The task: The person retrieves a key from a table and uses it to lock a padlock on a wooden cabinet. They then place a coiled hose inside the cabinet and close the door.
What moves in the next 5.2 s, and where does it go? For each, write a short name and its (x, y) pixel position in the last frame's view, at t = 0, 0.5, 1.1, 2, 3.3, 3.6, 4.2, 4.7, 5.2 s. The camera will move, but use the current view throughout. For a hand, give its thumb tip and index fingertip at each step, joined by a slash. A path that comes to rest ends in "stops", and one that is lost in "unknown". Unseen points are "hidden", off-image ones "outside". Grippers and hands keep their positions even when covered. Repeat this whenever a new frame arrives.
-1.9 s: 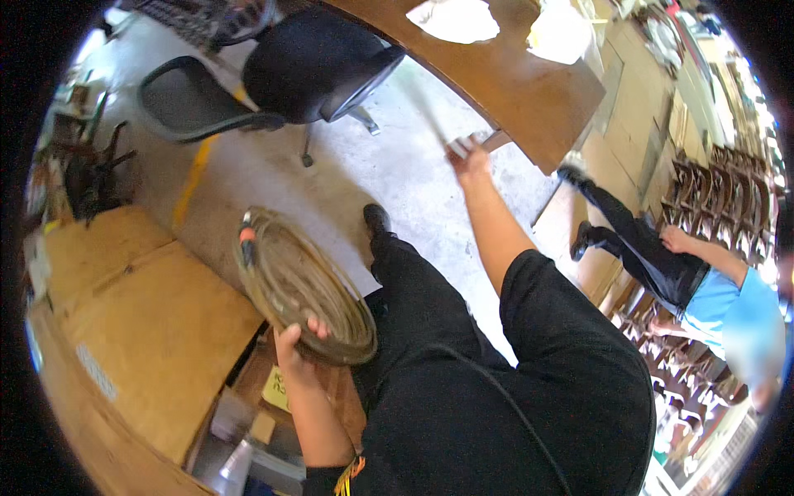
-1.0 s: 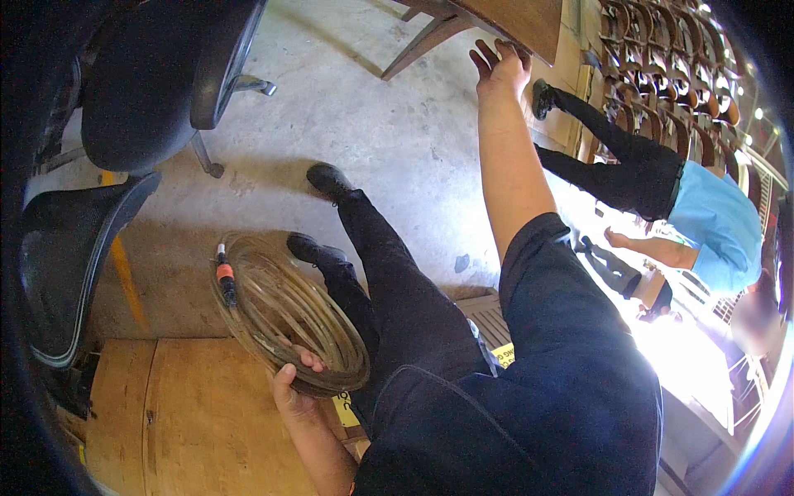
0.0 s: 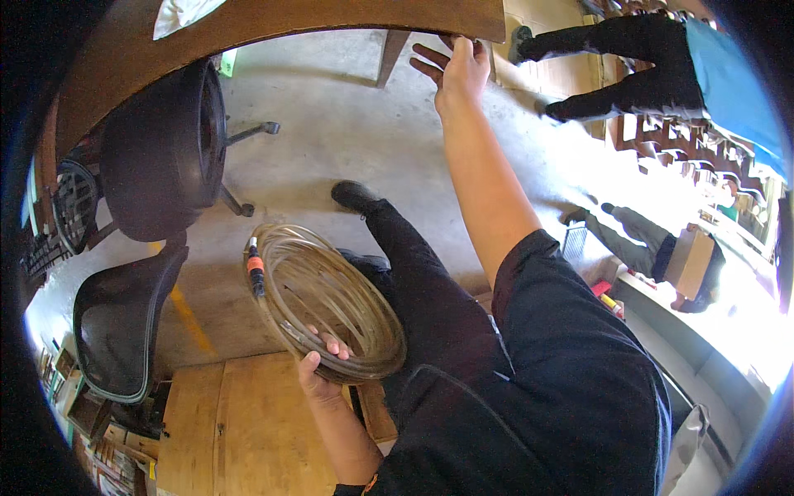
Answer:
coiled translucent hose: (325, 301) (335, 307) (359, 333) (325, 337) stops
black mesh-back office chair: (159, 184) (159, 184) (159, 184) (159, 184) (151, 224) (146, 219) stops
left hand: (315, 356)/(313, 328) (306, 347)/(310, 324) (321, 384)/(320, 350) (332, 382)/(329, 352) (352, 377)/(351, 348) (350, 378)/(346, 348) (343, 386)/(339, 358) stops
right hand: (459, 37)/(459, 28) (477, 33)/(480, 32) (455, 25)/(464, 17) (270, 144)/(269, 144) (187, 212)/(193, 204) (324, 96)/(315, 100) (396, 64)/(363, 53) (380, 155)/(385, 161) (413, 27)/(420, 33)

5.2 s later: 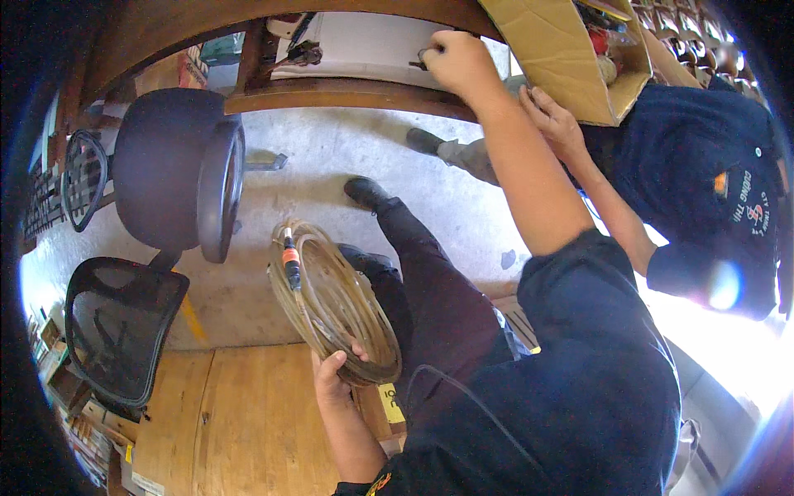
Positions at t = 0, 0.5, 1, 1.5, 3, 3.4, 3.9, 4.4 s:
coiled translucent hose: (334, 303) (340, 307) (366, 350) (497, 325) (485, 285) (446, 265) (478, 327) (478, 327)
bunch of keys: (423, 62) (498, 128) (581, 405) (519, 342) (477, 266) (450, 284) (497, 333) (509, 333)
left hand: (340, 353)/(340, 330) (345, 364)/(336, 335) (374, 403)/(366, 373) (494, 346)/(484, 346) (511, 254)/(491, 261) (473, 234)/(462, 241) (496, 325)/(492, 325) (506, 324)/(505, 323)
right hand: (426, 54)/(432, 59) (497, 107)/(479, 109) (559, 382)/(565, 372) (520, 321)/(516, 318) (465, 267)/(464, 268) (444, 293)/(442, 293) (486, 335)/(488, 336) (503, 333)/(495, 337)

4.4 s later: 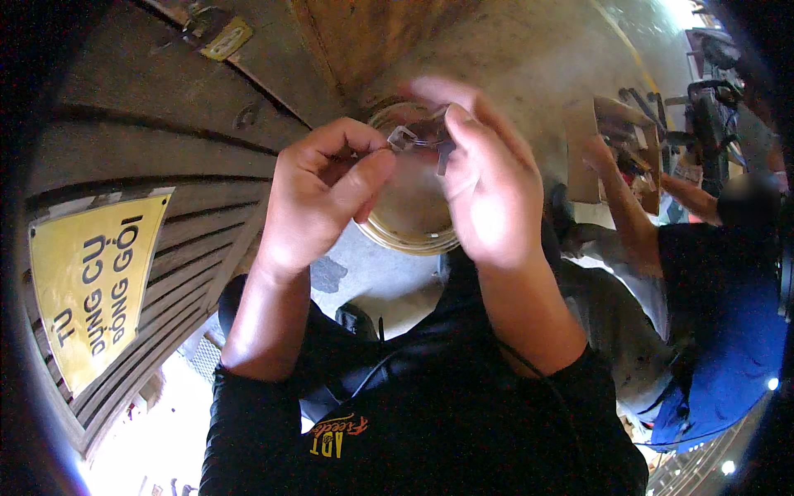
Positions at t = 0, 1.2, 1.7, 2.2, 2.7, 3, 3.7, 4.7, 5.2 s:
bunch of keys: (419, 136) (297, 68) (308, 74) (303, 84) (324, 88) (297, 106) (374, 78) (345, 118) (384, 76)
yellow padlock: (222, 35) (218, 24) (235, 34) (239, 38) (231, 44) (243, 29) (229, 43) stops
left hand: (388, 160)/(387, 159) (178, 40)/(227, 50) (206, 48)/(246, 47) (214, 51)/(242, 48) (209, 56)/(236, 50) (223, 34)/(252, 34) (374, 129)/(353, 129) (231, 56)/(214, 62) (342, 129)/(329, 125)
right hand: (447, 117)/(427, 84) (276, 31)/(278, 49) (289, 33)/(274, 52) (287, 44)/(273, 72) (302, 48)/(288, 76) (295, 66)/(303, 78) (403, 29)/(388, 29) (341, 81)/(324, 99) (413, 37)/(375, 38)

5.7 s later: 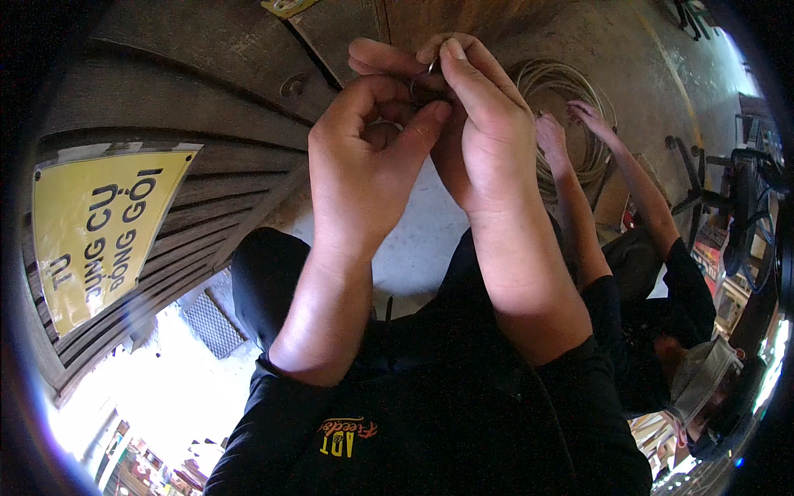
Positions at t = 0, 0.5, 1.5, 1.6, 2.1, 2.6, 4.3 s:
bunch of keys: (428, 84) (424, 97) (418, 106) (414, 97) (411, 65) (426, 74) (391, 92)
yellow padlock: (288, 6) (288, 6) outside outside outside outside outside
left hand: (434, 109)/(420, 94) (377, 79)/(386, 86) outside/(298, 10) outside/(313, 14) outside/(325, 5) (428, 125)/(408, 118) (296, 3)/(277, 15)
right hand: (459, 45)/(426, 51) (456, 58)/(434, 59) (411, 63)/(396, 77) (411, 59)/(400, 77) (455, 10)/(407, 15) (472, 51)/(427, 46) (388, 49)/(367, 71)

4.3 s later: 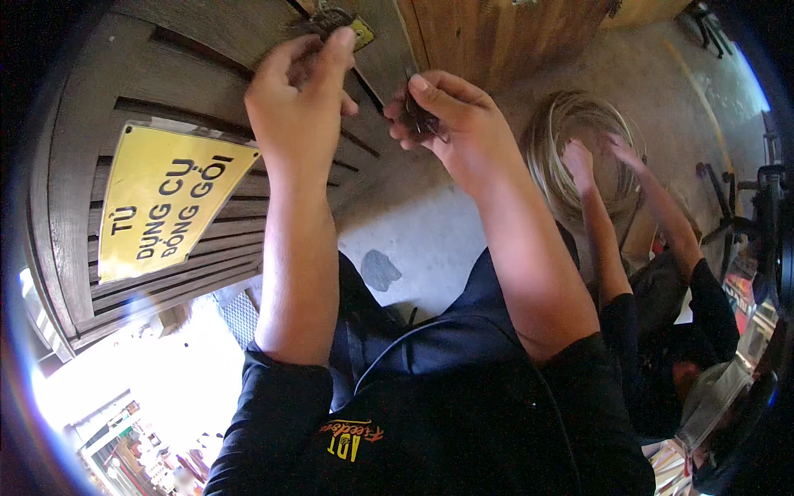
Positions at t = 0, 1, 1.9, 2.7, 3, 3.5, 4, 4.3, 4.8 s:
bunch of keys: (419, 112) (389, 81) (384, 72) (367, 94) (348, 101) (343, 71) (391, 36) (326, 100) hidden
yellow padlock: (355, 32) (351, 30) (354, 32) (355, 47) (334, 52) (354, 33) (357, 27) (339, 40) (340, 51)
left hand: (344, 39)/(330, 47) (314, 26)/(357, 46) (335, 27)/(353, 47) (345, 34)/(352, 56) (361, 91)/(349, 63) unknown
right hand: (416, 78)/(401, 94) (395, 50)/(398, 32) (379, 37)/(392, 20) (371, 72)/(359, 85) (344, 59)/(377, 24) (351, 22)/(341, 31) (411, 22)/(425, 13) (333, 57)/(361, 36) (330, 41)/(333, 51)

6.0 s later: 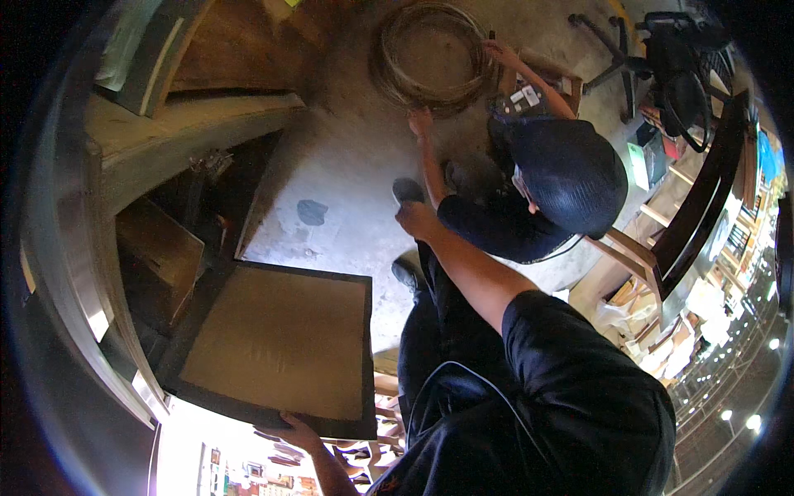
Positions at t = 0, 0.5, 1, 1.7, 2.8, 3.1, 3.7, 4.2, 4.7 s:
coiled translucent hose: (432, 58) (432, 58) (432, 58) (415, 51) (339, 156) (318, 183) (240, 275) (250, 292) (242, 399)
slatted wooden cabinet door with yellow sign: (275, 347) (274, 354) (233, 356) stops
left hand: (276, 406)/(249, 418) (275, 377)/(258, 375) (340, 221)/(339, 216) (361, 118)/(364, 121) (300, 159)/(328, 144) (303, 157)/(327, 147) (221, 258)/(237, 235) (233, 276)/(248, 252) (236, 399)/(216, 374)
right hand: (398, 213)/(404, 213) (367, 198)/(371, 195) (373, 134)/(390, 120) (386, 102)/(403, 89) (362, 208)/(358, 211) (360, 213)/(347, 215) (299, 291)/(293, 270) (302, 309)/(285, 253) (295, 355)/(270, 342)

